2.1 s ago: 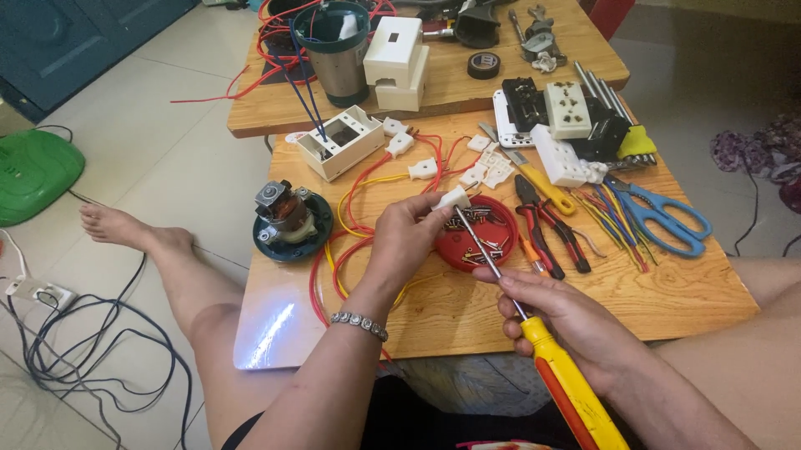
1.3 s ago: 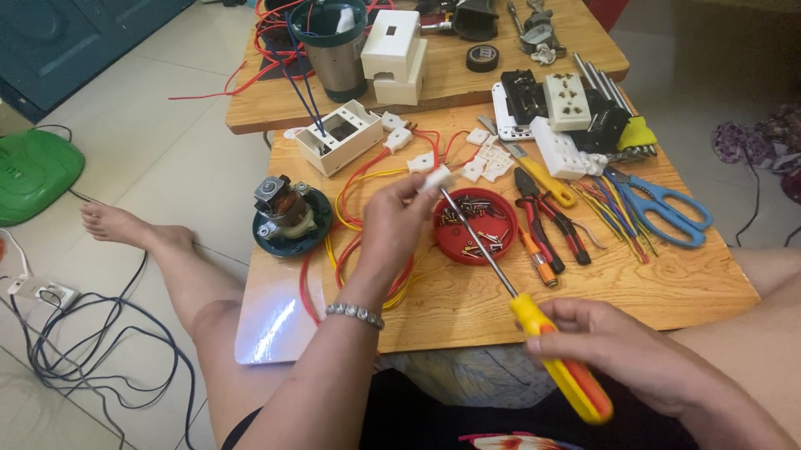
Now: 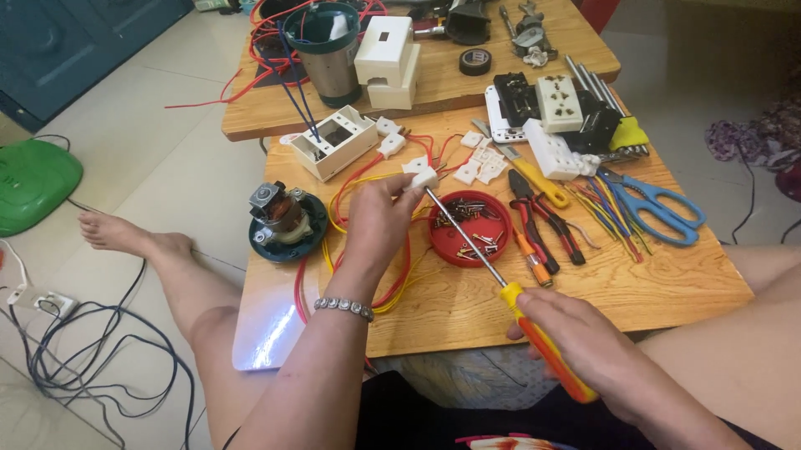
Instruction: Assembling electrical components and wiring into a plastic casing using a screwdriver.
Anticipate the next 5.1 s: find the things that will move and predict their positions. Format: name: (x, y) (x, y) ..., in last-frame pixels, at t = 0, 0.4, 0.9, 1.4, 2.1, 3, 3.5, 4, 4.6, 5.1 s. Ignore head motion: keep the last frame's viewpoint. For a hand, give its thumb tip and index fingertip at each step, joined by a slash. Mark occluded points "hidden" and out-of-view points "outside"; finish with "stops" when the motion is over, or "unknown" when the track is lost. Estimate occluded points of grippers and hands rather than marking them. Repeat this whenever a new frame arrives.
large yellow and red screwdriver: (516, 300) (515, 295) (507, 289) (508, 284) (507, 289) (528, 346) (527, 344) (535, 348) (541, 347) (547, 349)
white plug body: (424, 179) (420, 176) (414, 173) (414, 175) (417, 174) (444, 204) (445, 200) (452, 202) (454, 204) (459, 206)
left hand: (419, 190)/(412, 179) (414, 189)/(405, 177) (407, 186)/(400, 174) (412, 183)/(399, 177) (413, 185)/(403, 176) (435, 214)/(430, 203) (439, 213)/(433, 199) (446, 217)/(441, 202) (446, 219)/(443, 203) (451, 220)/(448, 205)
right hand: (527, 299)/(515, 302) (509, 307)/(508, 308) (524, 303)/(501, 298) (506, 306)/(505, 281) (493, 323)/(520, 284) (485, 289)/(489, 315) (480, 266)/(471, 276) (472, 269)/(477, 265) (474, 248)/(465, 253) (469, 248)/(473, 247)

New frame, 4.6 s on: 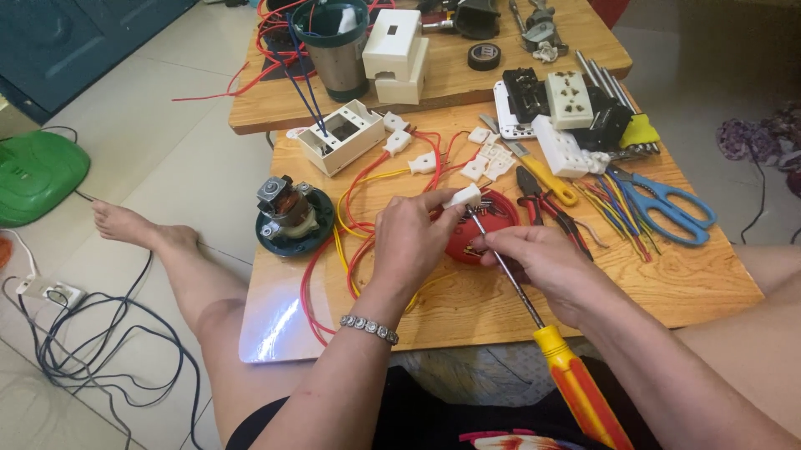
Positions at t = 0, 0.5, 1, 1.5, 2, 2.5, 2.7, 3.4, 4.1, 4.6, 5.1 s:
large yellow and red screwdriver: (552, 342) (557, 345) (565, 345) (572, 346) (576, 343) (575, 341) (579, 342) (574, 332) (567, 333) stops
white plug body: (464, 198) (470, 200) (471, 202) (473, 208) (469, 208) (474, 234) (476, 232) (476, 216) (468, 218) (461, 227) (447, 195)
white plug cover half: hidden hidden hidden hidden hidden hidden hidden hidden hidden (471, 219) (533, 156)
left hand: (457, 213)/(453, 196) (462, 214)/(459, 199) (463, 216)/(459, 202) (465, 225)/(469, 203) (460, 223)/(464, 203) (466, 233)/(465, 227) (465, 229)/(466, 225) (476, 235)/(473, 204) (502, 225)/(489, 198) (457, 184)/(470, 187) (447, 189)/(447, 184)
right hand: (484, 242)/(475, 247) (479, 243)/(483, 241) (489, 226)/(478, 239) (495, 236)/(501, 238) (501, 235)/(508, 239) (508, 237)/(513, 238) (511, 233)/(514, 233) (542, 237)/(549, 224) (477, 239)/(476, 223) (469, 230)/(473, 209) (530, 168)/(560, 149)

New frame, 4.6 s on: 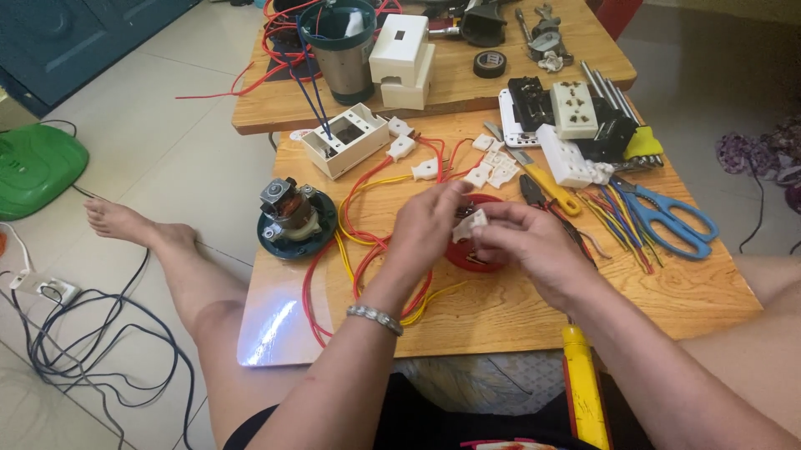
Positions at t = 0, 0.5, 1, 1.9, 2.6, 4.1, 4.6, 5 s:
small orange screwdriver: (542, 260) (542, 260) (547, 272) (471, 224) (457, 227) (435, 241) (495, 238) (509, 245)
white plug body: (464, 229) (450, 197) (444, 202) (440, 200) (439, 198) (424, 217) hidden hidden
white plug cover half: (476, 221) (537, 159) stops
left hand: (460, 185)/(473, 189) (450, 190)/(450, 186) (436, 186)/(443, 178) (429, 185)/(441, 176) (428, 184)/(442, 172) (406, 203)/(422, 207) (426, 191)/(436, 198) (448, 181)/(460, 192)
right hand: (472, 232)/(476, 211) (533, 171)/(563, 152) (528, 242)/(533, 237) (485, 238)/(460, 204) (469, 244)/(450, 215) (454, 259)/(426, 219) (513, 247)/(488, 225) (521, 252)/(508, 239)

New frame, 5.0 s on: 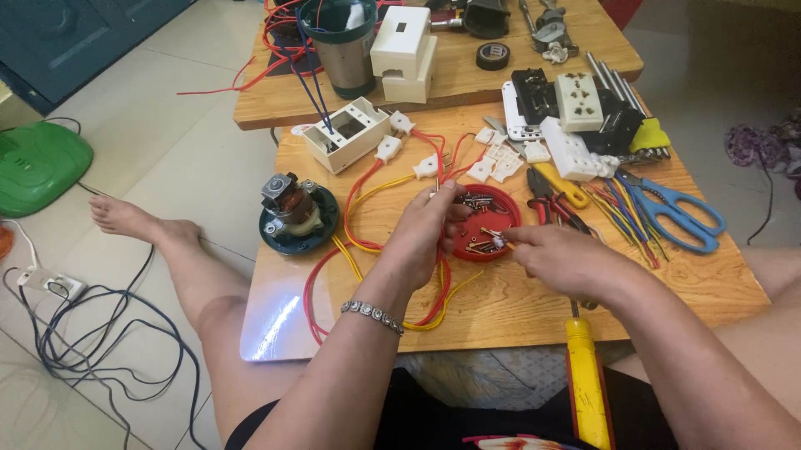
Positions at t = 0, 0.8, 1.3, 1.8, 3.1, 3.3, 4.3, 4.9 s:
small orange screwdriver: (511, 245) (530, 236) (529, 235) (524, 233) (520, 244) (521, 213) (524, 221) (530, 229)
white plug body: hidden (484, 222) (489, 220) (485, 220) (444, 205) (456, 217) (477, 212) (457, 212)
left hand: (450, 180)/(462, 191) (504, 242)/(500, 206) (508, 235)/(502, 191) (499, 236)/(502, 200) (431, 181)/(462, 182) (454, 190)/(477, 199) (477, 189)/(488, 218) (446, 184)/(463, 187)
right hand: (523, 252)/(509, 239) (493, 202)/(500, 205) (496, 204)/(499, 204) (493, 206)/(494, 204) (496, 190)/(484, 199) (488, 193)/(488, 188) (490, 206)/(487, 194) (490, 211)/(489, 198)

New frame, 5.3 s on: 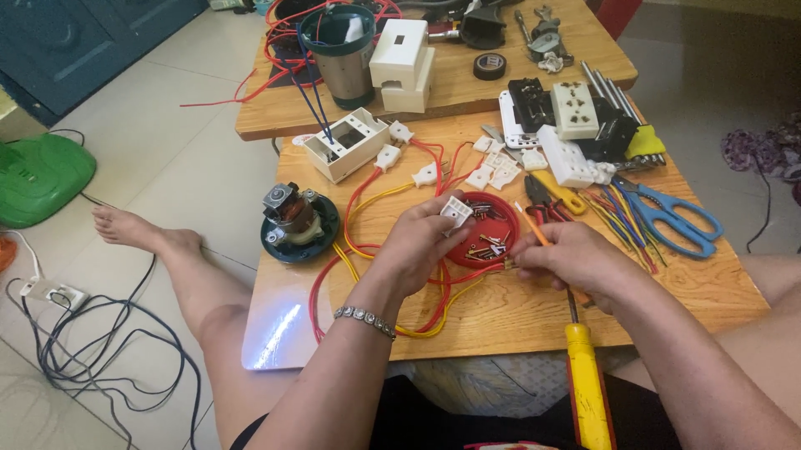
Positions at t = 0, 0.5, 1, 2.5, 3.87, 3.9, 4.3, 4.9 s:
small orange screwdriver: (541, 238) (502, 233) (490, 241) (530, 236) (550, 224) (549, 222) (561, 239) (562, 246)
white plug body: (456, 212) (468, 212) (471, 215) (485, 223) (499, 170) stops
left hand: (451, 223)/(458, 194) (465, 225)/(462, 204) (470, 227)/(467, 202) (472, 234)/(471, 224) (464, 182)/(463, 168) (464, 184)/(464, 172) (490, 275)/(497, 273) (477, 226)/(470, 218)
right hand: (522, 263)/(517, 255) (511, 245)/(500, 219) (503, 249)/(491, 228) (538, 243)/(529, 231) (539, 237)/(538, 227) (541, 236)/(539, 227) (544, 242)/(547, 217) (543, 245)/(560, 220)

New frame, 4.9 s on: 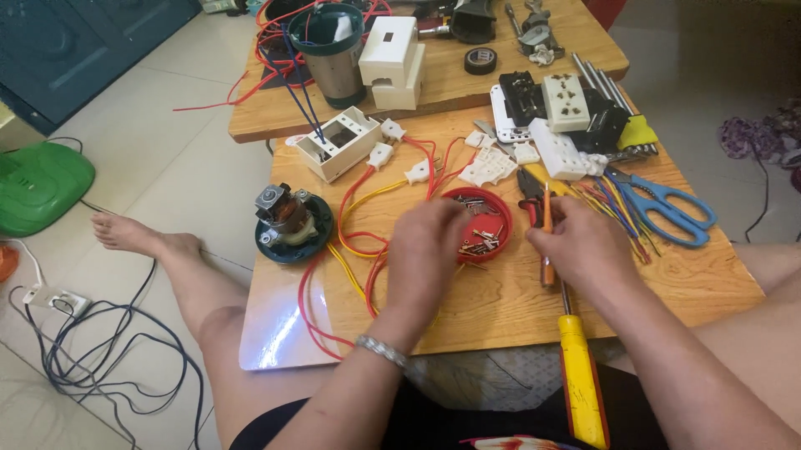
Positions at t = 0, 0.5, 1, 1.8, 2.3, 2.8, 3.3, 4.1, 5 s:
large yellow and red screwdriver: (571, 330) (571, 330) (576, 324) (553, 326) (535, 351) (507, 344) (531, 344) (519, 318) (524, 303)
small orange screwdriver: (547, 238) (526, 255) stops
red wire with brass prongs: (302, 294) (292, 295) (401, 237) (287, 298) (282, 301) stops
left hand: (468, 221)/(460, 213) (426, 199)/(426, 196) (370, 159)/(387, 144) (450, 256)/(452, 221) (415, 215)/(408, 208) (392, 178)/(387, 175) (417, 191)/(423, 180) (423, 187)/(424, 173) (425, 197)/(429, 182)
right hand: (534, 238)/(551, 213) (533, 269)/(567, 268) (557, 290)/(568, 306) (521, 281)/(513, 273) (494, 308)/(479, 314) (469, 305)/(459, 320) (491, 307)/(479, 321) (496, 287)/(476, 275) (502, 300)/(494, 275)

